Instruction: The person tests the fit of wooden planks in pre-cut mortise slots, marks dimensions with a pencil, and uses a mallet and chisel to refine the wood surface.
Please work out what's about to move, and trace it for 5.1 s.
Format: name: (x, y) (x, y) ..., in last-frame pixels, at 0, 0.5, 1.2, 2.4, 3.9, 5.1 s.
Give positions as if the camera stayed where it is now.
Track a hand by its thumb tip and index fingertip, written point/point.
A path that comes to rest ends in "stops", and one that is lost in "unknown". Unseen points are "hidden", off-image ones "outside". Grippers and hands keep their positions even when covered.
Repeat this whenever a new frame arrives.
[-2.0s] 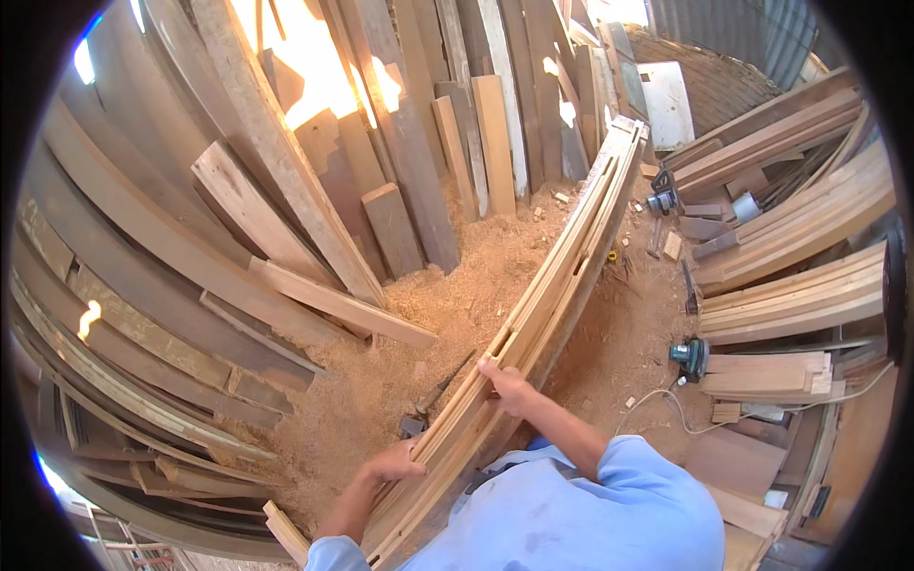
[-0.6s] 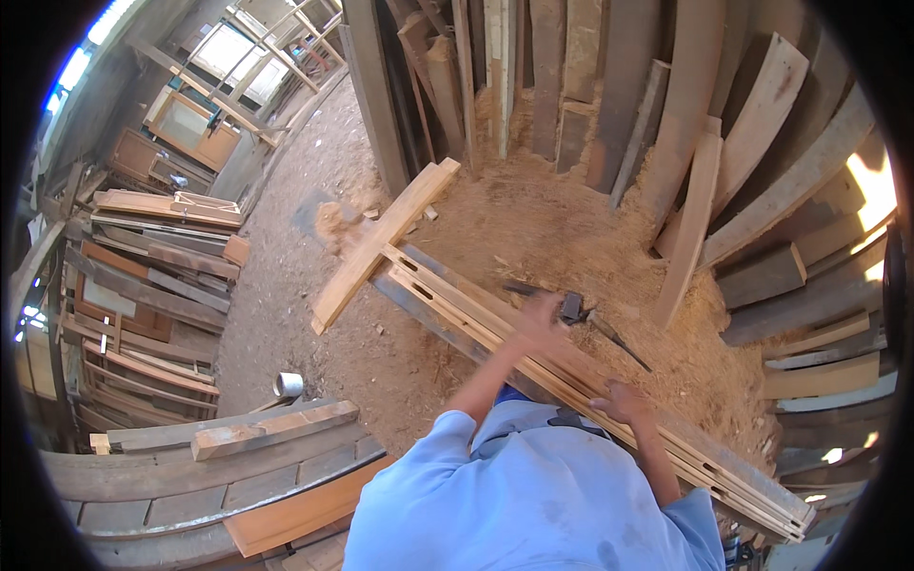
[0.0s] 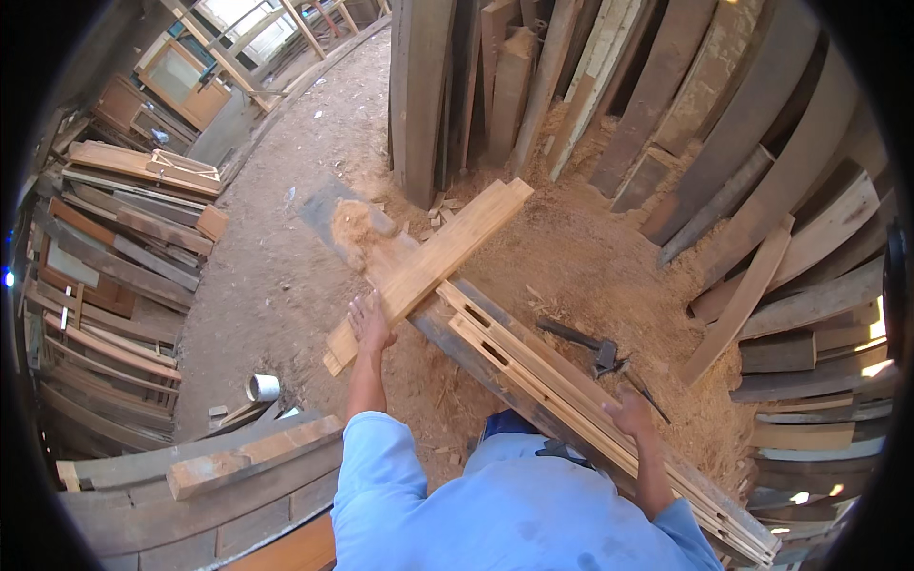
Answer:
short yellowish plank with tenons: (428, 268) (375, 256) (385, 170) (402, 207) (442, 194) (332, 318)
left hand: (391, 334)/(372, 291) (389, 334)/(379, 287) (396, 282)/(372, 248) (456, 306)/(464, 280) (452, 266)/(461, 250) (444, 331)/(459, 317)
right hand: (602, 407)/(615, 394) (497, 294)/(498, 250) (486, 237)/(487, 199) (435, 266)/(444, 241) (452, 295)/(463, 261) (481, 349)/(495, 329)

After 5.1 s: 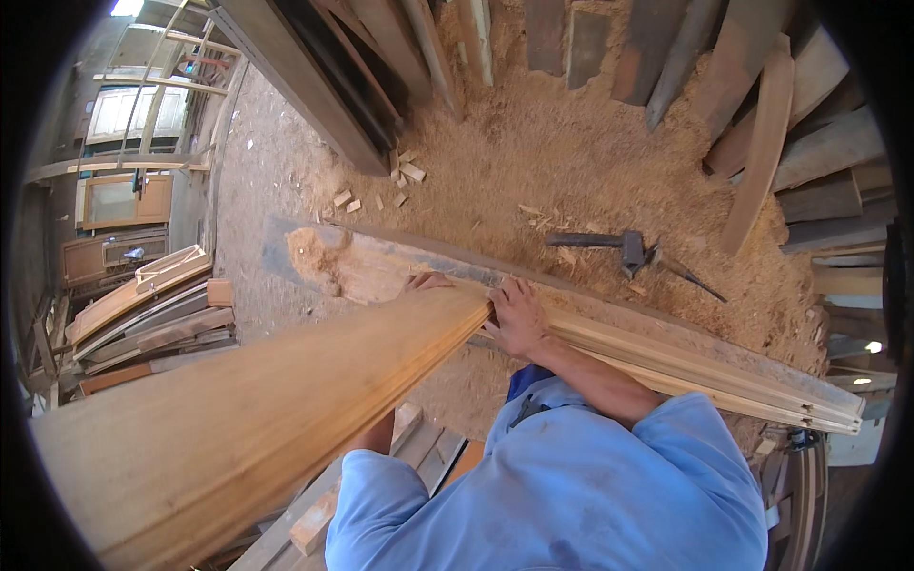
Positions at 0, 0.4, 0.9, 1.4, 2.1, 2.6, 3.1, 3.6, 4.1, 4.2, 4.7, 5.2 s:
short yellowish plank with tenons: (307, 400) (318, 413) (271, 341) (575, 41) (704, 236) (711, 259) stops
pinkish grooved plank with tenons: (764, 143) (764, 143) (764, 143) (764, 143) (764, 143) (764, 143) (779, 156) (846, 244) (828, 413) (811, 429) (756, 481) (785, 486)
left hand: (444, 315)/(453, 294) (449, 316)/(455, 291) (451, 308)/(455, 279) (511, 306)/(510, 260) (615, 374)/(634, 347) (604, 384)/(623, 358) (605, 382)/(622, 358) (613, 369)/(626, 337) (711, 373)/(703, 316) (746, 378)/(748, 339) (733, 462)/(751, 422) (758, 470)/(780, 444)
right hand: (486, 323)/(492, 296) (486, 324)/(491, 302) (395, 360)/(375, 302) (610, 249)/(637, 183) (703, 249)/(707, 244) (719, 249)/(728, 247) (759, 219)/(760, 216) (822, 292)/(820, 296) (767, 418)/(738, 446) (754, 430)/(722, 458) (741, 477)/(715, 463) (767, 499)/(765, 475)

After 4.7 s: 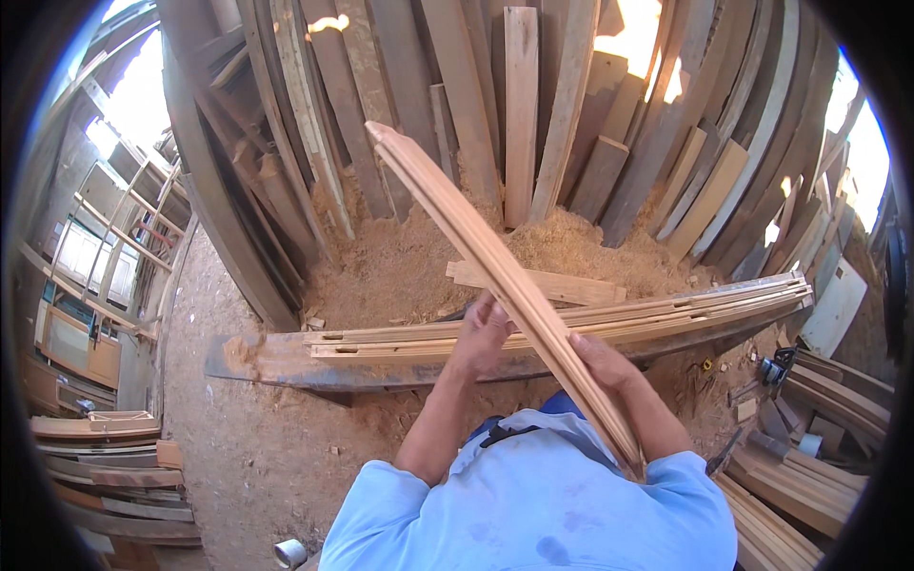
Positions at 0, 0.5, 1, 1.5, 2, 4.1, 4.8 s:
pinkish grooved plank with tenons: (514, 285) (549, 264) (651, 229) (668, 270) (653, 278) (748, 208) (729, 198)
left hand: (500, 303)/(511, 283) (538, 296)/(536, 267) (629, 261)/(631, 247) (647, 249)/(652, 225) (628, 246)/(630, 220) (680, 320)/(686, 302) (674, 327)/(672, 308)
right hand: (568, 336)/(553, 358) (627, 332)/(613, 328) (705, 329)/(686, 317) (713, 349)/(691, 350) (706, 353)/(684, 353) (775, 240)/(758, 223) (766, 249)/(752, 242)

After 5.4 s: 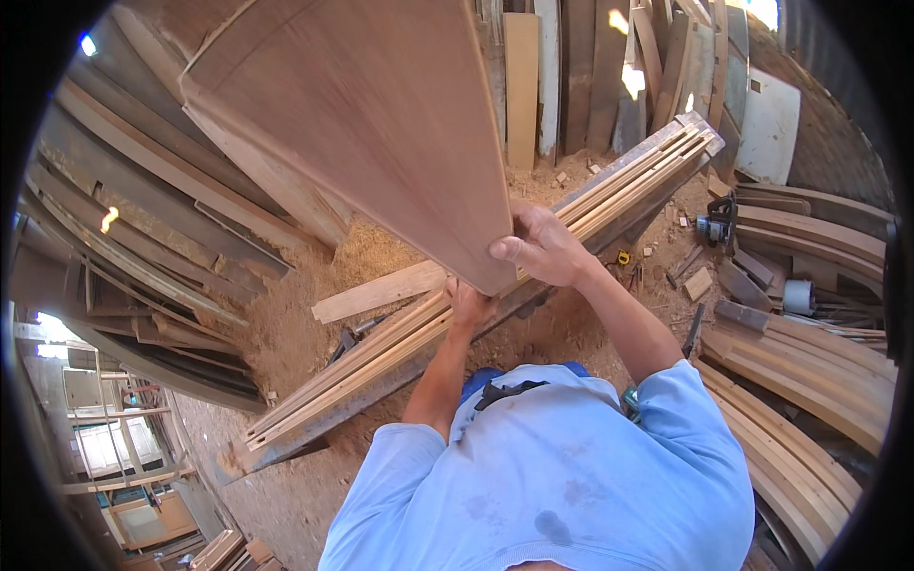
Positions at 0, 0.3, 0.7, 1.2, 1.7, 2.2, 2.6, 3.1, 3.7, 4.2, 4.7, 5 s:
pinkish grooved plank with tenons: (400, 150) (398, 152) (380, 153) (339, 195) (339, 178) (353, 194) (342, 187) (350, 201) (341, 263) (366, 294) (373, 313) (380, 297)
left hand: (498, 293)/(490, 263) (503, 295)/(493, 268) (497, 296)/(488, 271) (506, 294)/(492, 256) (502, 289)/(495, 257) (469, 283)/(466, 271) (464, 278)/(455, 263) (461, 279)/(451, 259) (431, 272)/(405, 254) (402, 309)/(364, 287) (408, 325)/(374, 297) (398, 306)/(364, 274)
right hand: (491, 248)/(483, 222) (491, 246)/(486, 222) (489, 252)/(487, 221) (479, 262)/(485, 235) (494, 266)/(504, 238) (565, 328)/(566, 323) (619, 366)/(614, 365) (640, 338)/(637, 338) (640, 319)/(641, 321) (699, 262)/(698, 263) (667, 195)/(658, 160) (648, 197)/(634, 166)

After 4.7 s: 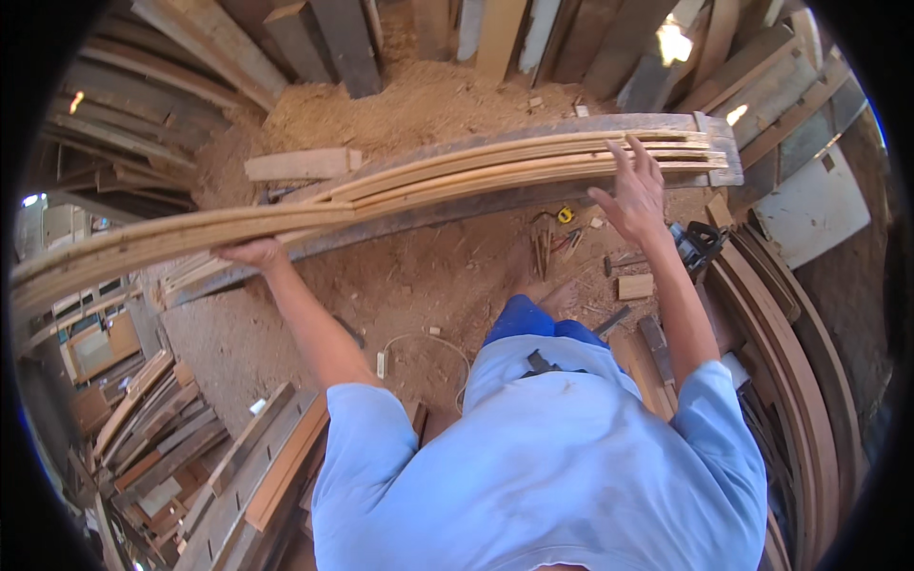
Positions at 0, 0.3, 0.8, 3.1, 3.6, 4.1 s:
pinkish grooved plank with tenons: (193, 240) (187, 236) (329, 24) hidden hidden (587, 281)
left hand: (209, 259)/(208, 216) (187, 253)/(191, 205) (294, 119)/(321, 108) unknown
right hand: (599, 193)/(612, 146) (581, 179)/(583, 134) (558, 162)/(572, 121) (679, 378)/(673, 375) (707, 391)/(692, 386) (709, 385)/(706, 375)

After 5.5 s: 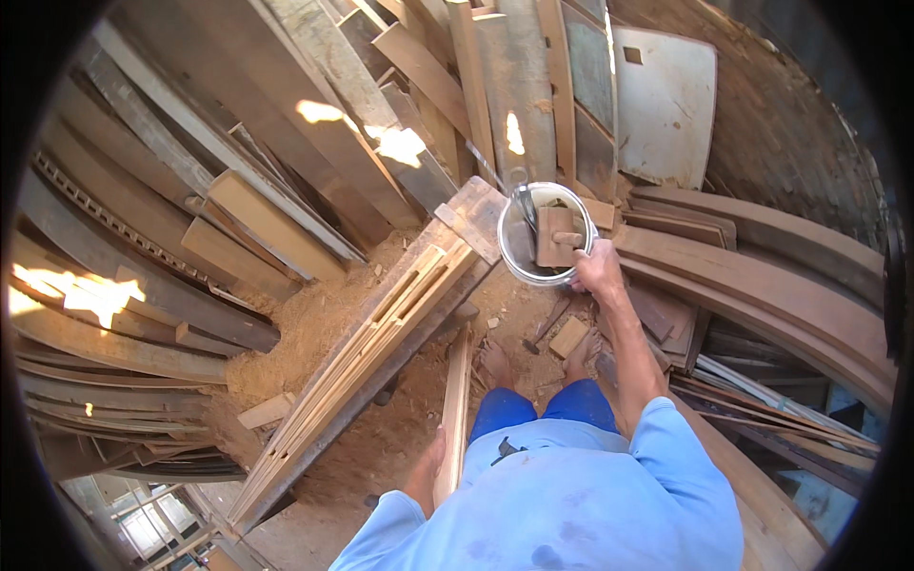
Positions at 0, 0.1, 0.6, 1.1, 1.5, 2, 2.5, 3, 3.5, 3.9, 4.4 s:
pinkish grooved plank with tenons: (454, 421) (454, 419) (454, 411) hidden hidden hidden hidden hidden hidden (480, 403) (480, 405)
white bucket of tools: (546, 234) (547, 242) (517, 217) (501, 189) (500, 185) (502, 184) (502, 184) (505, 187) (505, 186) (508, 189) (499, 182)
right hand: (576, 256)/(572, 259) (583, 252)/(578, 252) (565, 221)/(563, 218) (538, 178)/(526, 163) (540, 168)/(539, 149) (538, 236)/(541, 235) (536, 219)/(531, 221) (530, 226)/(535, 228) (535, 224)/(536, 224) (534, 235)/(534, 234) (532, 199)/(532, 195)

